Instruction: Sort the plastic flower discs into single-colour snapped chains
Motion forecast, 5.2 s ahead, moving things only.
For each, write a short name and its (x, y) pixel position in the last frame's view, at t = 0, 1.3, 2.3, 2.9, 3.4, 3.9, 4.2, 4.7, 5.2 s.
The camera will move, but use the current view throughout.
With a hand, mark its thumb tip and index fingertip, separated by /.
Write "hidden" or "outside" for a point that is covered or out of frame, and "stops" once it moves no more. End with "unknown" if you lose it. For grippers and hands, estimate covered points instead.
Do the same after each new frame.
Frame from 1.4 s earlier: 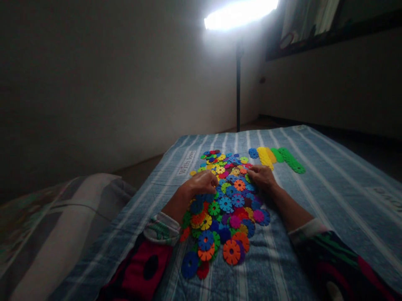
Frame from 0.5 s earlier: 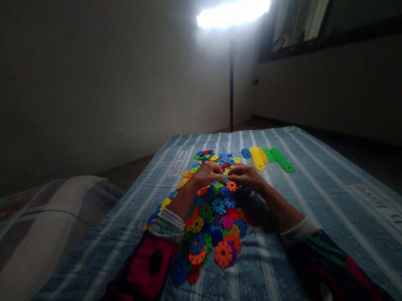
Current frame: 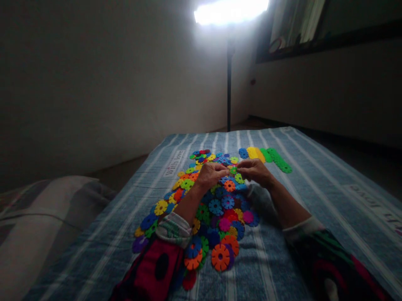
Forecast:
small green flower disc: (234, 170) hidden (285, 166) (284, 168) (286, 169) (287, 170) stops
left hand: (229, 172)/(228, 174) (216, 167)/(215, 172) (217, 169)/(217, 175) (217, 169)/(217, 174) (217, 170)/(217, 175) (211, 167)/(210, 172) (212, 175)/(209, 179) (212, 183)/(210, 184) (212, 181)/(214, 182)

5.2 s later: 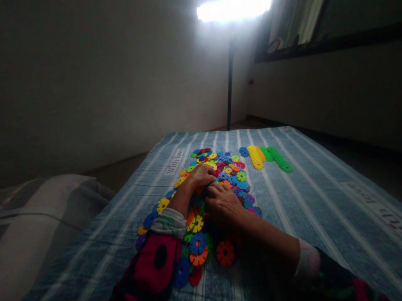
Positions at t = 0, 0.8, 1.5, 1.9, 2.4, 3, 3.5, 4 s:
small green flower disc: hidden (265, 162) (293, 166) (290, 168) (290, 170) stops
right hand: (201, 215)/(207, 208) (269, 161)/(265, 162) (291, 165)/(288, 162) (286, 170)/(288, 163) (279, 163)/(282, 160) (232, 184)/(231, 181) (225, 193)/(223, 186) (230, 197)/(230, 194)

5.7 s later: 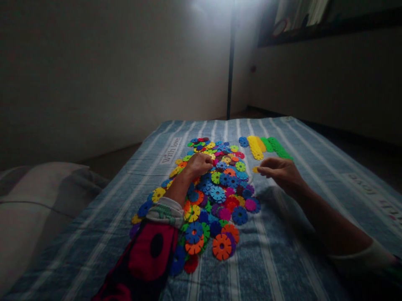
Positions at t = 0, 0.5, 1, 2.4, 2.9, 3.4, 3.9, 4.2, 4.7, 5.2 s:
small yellow flower disc: (256, 170) (266, 157) (266, 152) (263, 150) stops
right hand: (256, 169)/(259, 171) (268, 155)/(266, 156) (267, 149)/(264, 150) (265, 152)/(266, 151) (246, 187)/(245, 185) (244, 213)/(240, 211) (245, 198)/(241, 201) (253, 216)/(242, 209) (249, 216)/(240, 209) (238, 198)/(250, 206)

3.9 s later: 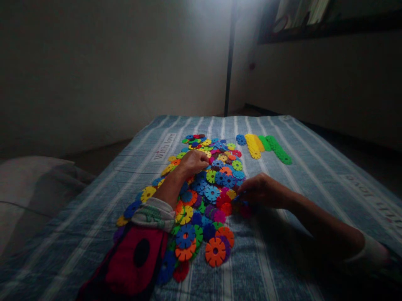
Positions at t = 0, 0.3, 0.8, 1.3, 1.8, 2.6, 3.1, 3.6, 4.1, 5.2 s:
small green flower disc: hidden hidden hidden (238, 199) (238, 192) (270, 145) (269, 149) stops
right hand: (242, 199)/(237, 202) (250, 218)/(239, 210) (245, 218)/(236, 210) (235, 200)/(247, 208) (237, 195)/(231, 192) (275, 148)/(274, 151) (272, 144)/(270, 143) (253, 180)/(251, 181) (249, 209)/(245, 202) (248, 204)/(248, 203)

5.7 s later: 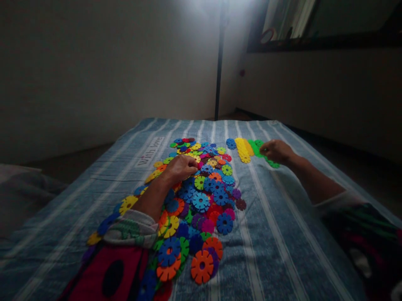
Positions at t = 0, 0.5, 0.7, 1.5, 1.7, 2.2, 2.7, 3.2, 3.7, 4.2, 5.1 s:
small green flower disc: (263, 150) (259, 152) (260, 153) (257, 157) stops
small yellow flower disc: hidden hidden hidden hidden hidden hidden hidden (216, 211) (216, 213) (219, 201) (253, 154)
right hand: (264, 154)/(260, 156) (263, 152)/(259, 152) (263, 152)/(259, 151) (233, 185)/(231, 191) (225, 206)/(221, 208) (220, 223)/(216, 220) (220, 217)/(216, 210) (226, 209)/(223, 209) (225, 215)/(226, 216) (222, 197)/(225, 200) (255, 151)/(254, 153)

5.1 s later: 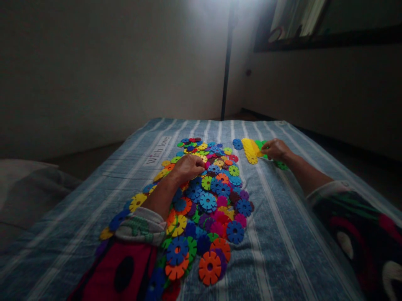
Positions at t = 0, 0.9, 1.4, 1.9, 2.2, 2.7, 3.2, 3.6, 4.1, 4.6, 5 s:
small yellow flower disc: hidden hidden hidden hidden (223, 205) (266, 152) (261, 156) (262, 157) (261, 157) stops
right hand: (262, 152)/(261, 153) (246, 175)/(245, 177) (229, 210)/(232, 215) (226, 213)/(227, 215) (227, 202)/(234, 203) (266, 151)/(267, 154) (262, 153)/(263, 156) (263, 154)/(263, 155) (263, 160)/(262, 159) (257, 165)/(257, 166) (232, 216)/(238, 216)

